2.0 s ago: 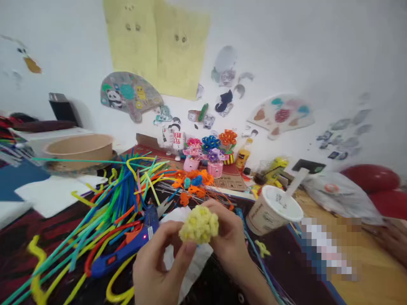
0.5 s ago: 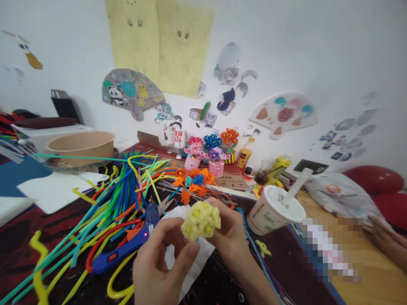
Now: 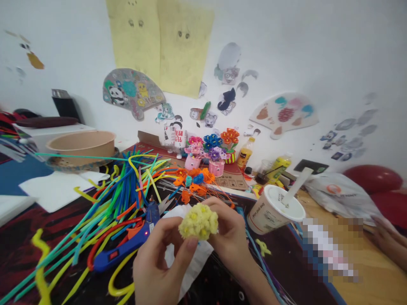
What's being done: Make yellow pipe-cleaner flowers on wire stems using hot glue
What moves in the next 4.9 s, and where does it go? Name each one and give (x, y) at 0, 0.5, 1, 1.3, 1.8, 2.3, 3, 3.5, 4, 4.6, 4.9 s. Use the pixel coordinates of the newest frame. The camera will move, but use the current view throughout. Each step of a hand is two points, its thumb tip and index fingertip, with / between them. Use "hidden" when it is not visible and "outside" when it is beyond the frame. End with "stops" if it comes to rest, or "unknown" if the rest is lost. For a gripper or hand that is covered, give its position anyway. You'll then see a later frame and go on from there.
bunch of yellow pipe-cleaner flowers: (200, 223) (191, 216) (194, 213) (197, 216) (194, 213) (191, 214) (191, 214) (191, 213) (191, 214) (194, 211) (197, 215)
left hand: (194, 231)/(186, 228) (184, 223)/(179, 223) (191, 225)/(188, 229) (196, 227)/(194, 234) (189, 225)/(188, 231) (188, 225)/(187, 231) (190, 225)/(187, 231) (191, 226)/(189, 234) (194, 225)/(189, 236) (194, 220)/(191, 227) (196, 223)/(195, 231)
right hand: (195, 227)/(197, 229) (199, 238)/(190, 227) (200, 224)/(190, 226) (202, 225)/(194, 228) (202, 218)/(199, 219) (199, 226)/(200, 215) (195, 224)/(200, 213) (203, 220)/(200, 212) (206, 217)/(197, 212) (191, 228)/(194, 208) (190, 223)/(196, 227)

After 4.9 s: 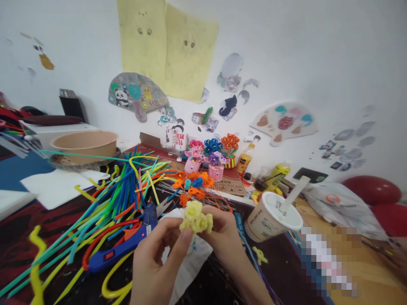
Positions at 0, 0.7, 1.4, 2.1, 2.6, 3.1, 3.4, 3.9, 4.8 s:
bunch of yellow pipe-cleaner flowers: (195, 219) (201, 233) (189, 235) (185, 231) (185, 227) (186, 224) (190, 223) (192, 227) (192, 233)
left hand: (194, 226)/(192, 234) (200, 245)/(193, 232) (189, 240)/(187, 232) (188, 236)/(186, 237) (194, 232)/(196, 230) (192, 231)/(195, 241) (195, 233)/(198, 237) (186, 238)/(187, 239) (177, 235)/(182, 235)
right hand: (187, 226)/(193, 230) (202, 224)/(199, 230) (192, 239)/(194, 239) (197, 243)/(198, 225) (201, 223)/(195, 218) (203, 225)/(197, 214) (202, 242)/(192, 203) (193, 229)/(194, 209) (203, 246)/(223, 198)

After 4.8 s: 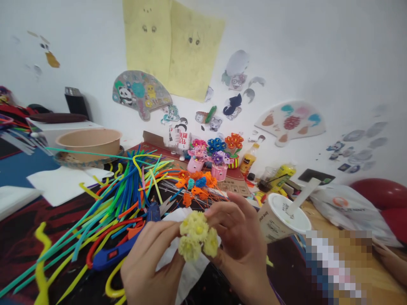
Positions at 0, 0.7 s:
left hand: (182, 236)/(186, 236) (198, 249)/(195, 245)
right hand: (210, 250)/(231, 200) (203, 270)/(204, 222)

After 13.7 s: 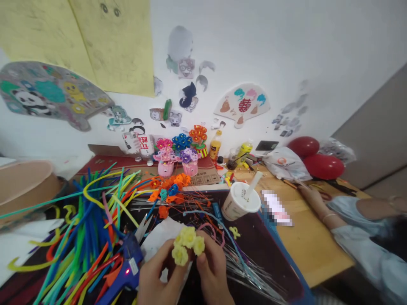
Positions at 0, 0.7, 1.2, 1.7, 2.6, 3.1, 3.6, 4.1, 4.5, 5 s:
bunch of yellow pipe-cleaner flowers: (188, 244) (177, 246) (179, 231) (180, 232) (176, 223) (178, 225) (179, 228) (181, 229) (181, 227) (178, 226)
left hand: (189, 254)/(188, 253) (172, 252)/(176, 258) (176, 236)/(176, 245) (176, 234)/(180, 233) (178, 231)/(181, 234) (175, 232)/(176, 247) (176, 236)/(176, 245) (177, 237)/(175, 245) (177, 236)/(174, 241) (174, 235)/(172, 237)
right hand: (197, 264)/(187, 241) (188, 251)/(184, 228) (181, 245)/(184, 229) (184, 235)/(186, 230) (185, 233)/(184, 227) (178, 233)/(180, 231) (178, 236)/(178, 236) (180, 238)/(180, 235) (179, 236)/(181, 235) (177, 236)/(177, 233)

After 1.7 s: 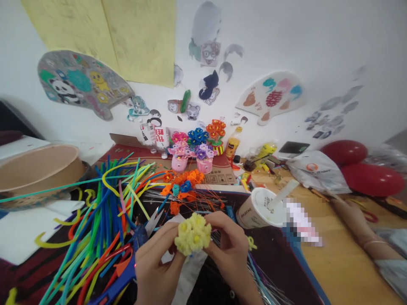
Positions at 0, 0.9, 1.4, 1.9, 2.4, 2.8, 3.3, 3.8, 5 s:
bunch of yellow pipe-cleaner flowers: (193, 235) (189, 224) (190, 225) (191, 229) (194, 231) (194, 228) (190, 226) (191, 224) (193, 235)
left hand: (188, 236)/(192, 235) (190, 233)/(193, 236) (187, 233)/(187, 249) (188, 238)/(186, 247) (188, 238)/(186, 247) (189, 237)/(185, 242) (185, 236)/(183, 237) (186, 234)/(184, 235) (185, 240)/(181, 246)
right hand: (197, 239)/(199, 233) (198, 237)/(197, 228) (190, 235)/(192, 232) (190, 238)/(190, 238) (192, 242)/(192, 238) (192, 240)/(193, 238) (189, 239)/(189, 234) (191, 234)/(190, 231) (197, 246)/(190, 247)

